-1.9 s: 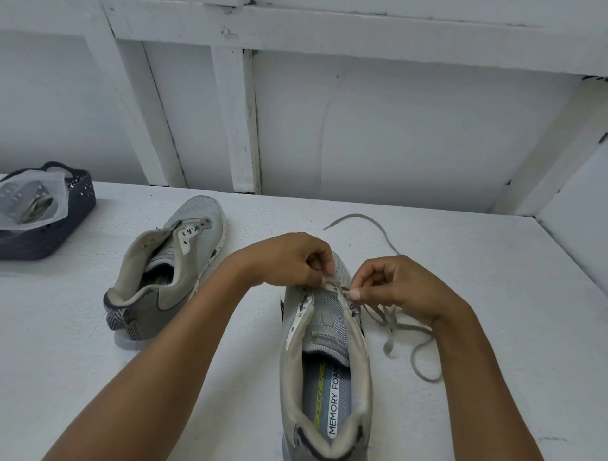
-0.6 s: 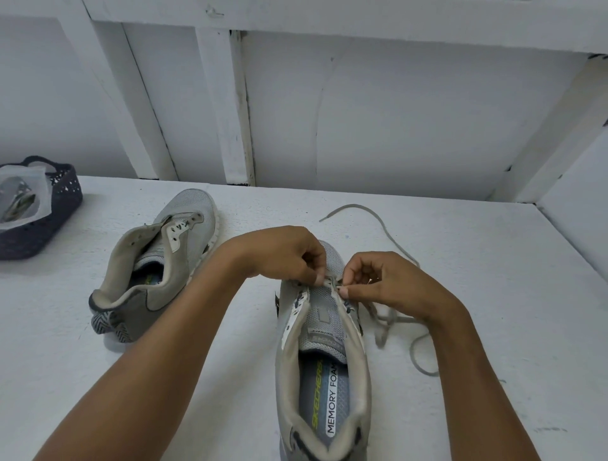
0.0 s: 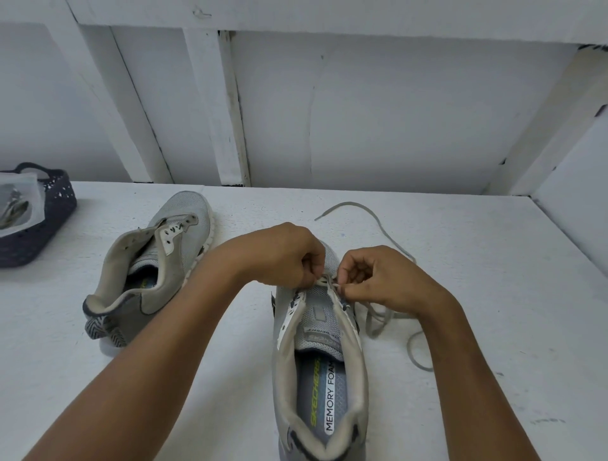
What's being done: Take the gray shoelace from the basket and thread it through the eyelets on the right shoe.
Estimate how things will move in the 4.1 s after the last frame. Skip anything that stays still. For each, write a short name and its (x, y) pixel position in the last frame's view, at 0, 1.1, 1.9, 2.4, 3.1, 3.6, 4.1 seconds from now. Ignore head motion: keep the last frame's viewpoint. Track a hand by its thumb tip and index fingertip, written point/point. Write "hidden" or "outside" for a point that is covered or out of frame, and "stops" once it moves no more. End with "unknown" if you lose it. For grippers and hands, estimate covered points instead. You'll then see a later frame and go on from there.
gray shoelace: (376, 315) (377, 313) (378, 313) (380, 316) (360, 293) (380, 298) (375, 299)
left hand: (310, 276)/(318, 276) (314, 279)/(328, 282) (323, 273)/(330, 278) (326, 280)/(325, 283) (305, 252)/(315, 253) (307, 209)/(310, 211) (314, 216)/(316, 220)
right hand: (343, 295)/(340, 290) (341, 289)/(334, 286) (342, 284)/(346, 290) (332, 288)/(340, 298) (364, 306)/(369, 303) (377, 236)/(376, 249) (361, 224)/(359, 231)

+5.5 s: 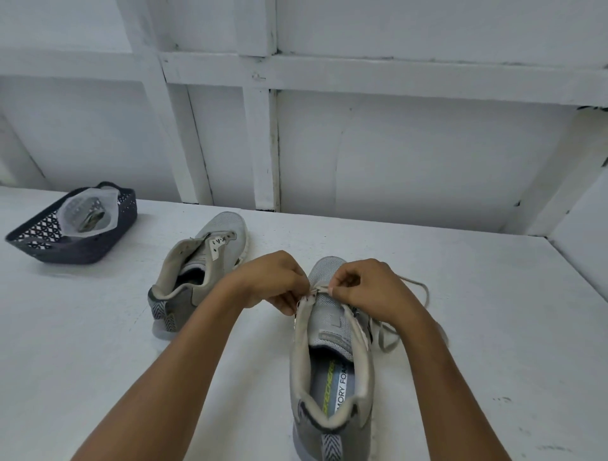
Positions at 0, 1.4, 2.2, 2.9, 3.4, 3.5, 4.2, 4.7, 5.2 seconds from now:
gray shoelace: (378, 321) (342, 288) (358, 299) (358, 295) (352, 291) (355, 292) (345, 288) (341, 289) (335, 286)
left hand: (299, 294)/(304, 303) (267, 231)/(273, 239) (306, 278)/(301, 273) (314, 288)/(303, 297) (278, 238)/(275, 245) (282, 244)/(275, 250) (327, 285)/(327, 286) (337, 290)/(324, 302) (326, 289)/(325, 293)
right hand: (331, 290)/(329, 293) (335, 295)/(359, 287) (398, 292)/(415, 321) (380, 284)/(389, 294) (375, 315)/(390, 314) (382, 310)/(396, 310) (353, 297)/(354, 294) (341, 291)/(341, 292) (350, 296)/(341, 291)

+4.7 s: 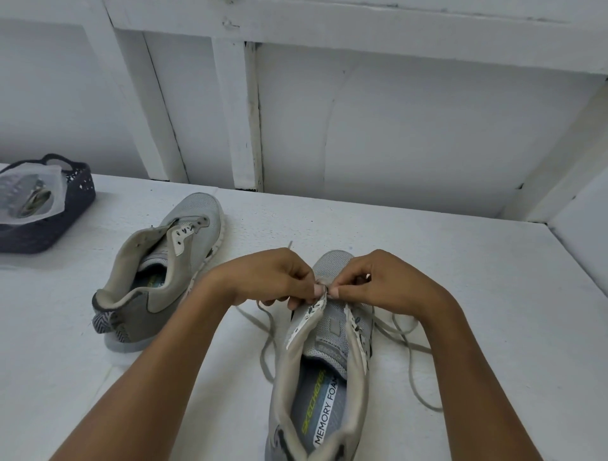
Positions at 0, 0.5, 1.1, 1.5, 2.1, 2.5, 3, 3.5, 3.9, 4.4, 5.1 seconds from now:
gray shoelace: (327, 289) (320, 286) (323, 287) (320, 285) (327, 287) (337, 291) (332, 287) (333, 287) (338, 274) (348, 282) (351, 289)
left hand: (323, 289)/(307, 305) (310, 287)/(309, 293) (317, 286)/(305, 299) (305, 288)/(308, 290) (299, 289)/(294, 294) (308, 287)/(303, 294) (289, 246)/(283, 257) (290, 249)/(287, 252) (315, 263)/(326, 265) (336, 281)/(336, 284) (343, 282)/(338, 291)
right hand: (327, 290)/(327, 291) (337, 295)/(328, 291) (325, 289)/(327, 292) (326, 296)/(327, 290) (332, 294)/(356, 298) (356, 301)/(361, 306) (370, 273)/(376, 279) (350, 302)/(359, 317) (356, 290)/(357, 300) (360, 292)/(355, 299) (361, 290)/(356, 297)

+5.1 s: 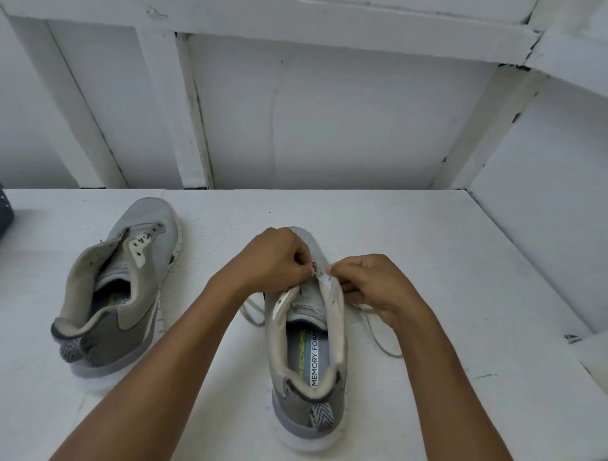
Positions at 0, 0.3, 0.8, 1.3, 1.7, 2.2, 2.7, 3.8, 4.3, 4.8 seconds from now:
gray shoelace: (318, 271) (321, 272) (318, 270) (333, 273) (325, 270) (328, 268) (326, 271) (346, 297) (336, 273) (342, 294)
left hand: (311, 266)/(307, 275) (317, 270)/(312, 275) (308, 271)/(312, 267) (288, 249)/(285, 239) (275, 263)/(275, 261) (278, 215)/(283, 218) (303, 267)/(300, 251) (306, 261)/(310, 263) (310, 271)/(308, 272) (306, 267)/(303, 276)
right hand: (327, 271)/(324, 278) (326, 275)/(323, 277) (323, 278)/(319, 277) (366, 249)/(367, 247) (348, 250)/(348, 261) (339, 253)/(340, 271) (328, 267)/(336, 282) (328, 279)/(323, 270) (328, 275)/(319, 276) (319, 268)/(329, 281)

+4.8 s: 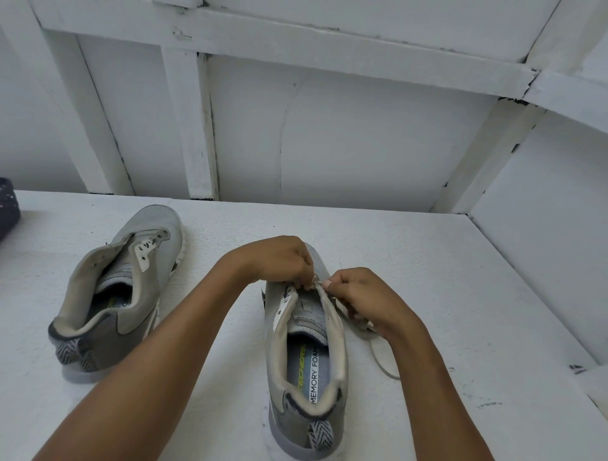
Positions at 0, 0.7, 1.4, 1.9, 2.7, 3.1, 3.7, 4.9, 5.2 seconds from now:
gray shoelace: (344, 310) (346, 307) (346, 311) (345, 308) (375, 313) (370, 306) (363, 300) (341, 289) (348, 301)
left hand: (309, 281)/(306, 290) (287, 251)/(297, 253) (296, 258)/(304, 258) (296, 260)/(305, 262) (376, 230)/(374, 253) (327, 232)/(314, 247) (375, 232)/(375, 240) (279, 246)/(272, 249) (332, 278)/(300, 290)
right hand: (322, 282)/(332, 296) (321, 278)/(322, 284) (321, 262)/(329, 293) (323, 280)/(329, 288) (381, 212)/(385, 236) (400, 206)/(413, 227) (376, 221)/(389, 241) (397, 214)/(408, 228) (357, 234)/(372, 249)

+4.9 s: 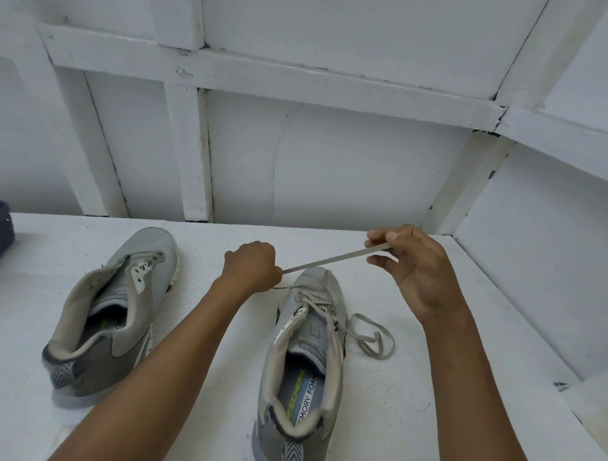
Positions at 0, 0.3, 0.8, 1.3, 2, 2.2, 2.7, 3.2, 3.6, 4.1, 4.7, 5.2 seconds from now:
gray shoelace: (333, 309) (339, 320) (333, 321) (288, 294) (284, 294) (281, 295) (296, 296) (298, 296) (296, 293) (291, 290) (294, 297) (295, 299)
left hand: (272, 267)/(265, 270) (323, 298)/(293, 310) (278, 294)/(280, 305) (270, 296)/(273, 308) (277, 295)/(272, 309) (265, 303)/(270, 308) (262, 283)/(258, 292) (277, 259)/(272, 276) (268, 286)/(260, 297) (264, 287)/(263, 295) (268, 302)/(265, 308) (267, 308)/(264, 314)
right hand: (383, 237)/(393, 250) (346, 256)/(361, 270) (315, 304)/(307, 299) (296, 295)/(291, 303) (285, 297)/(294, 303) (283, 296)/(285, 298) (307, 301)/(317, 299) (314, 284)/(322, 298) (314, 281)/(323, 286) (300, 252)/(296, 260) (301, 310)/(314, 310) (327, 307)/(320, 306)

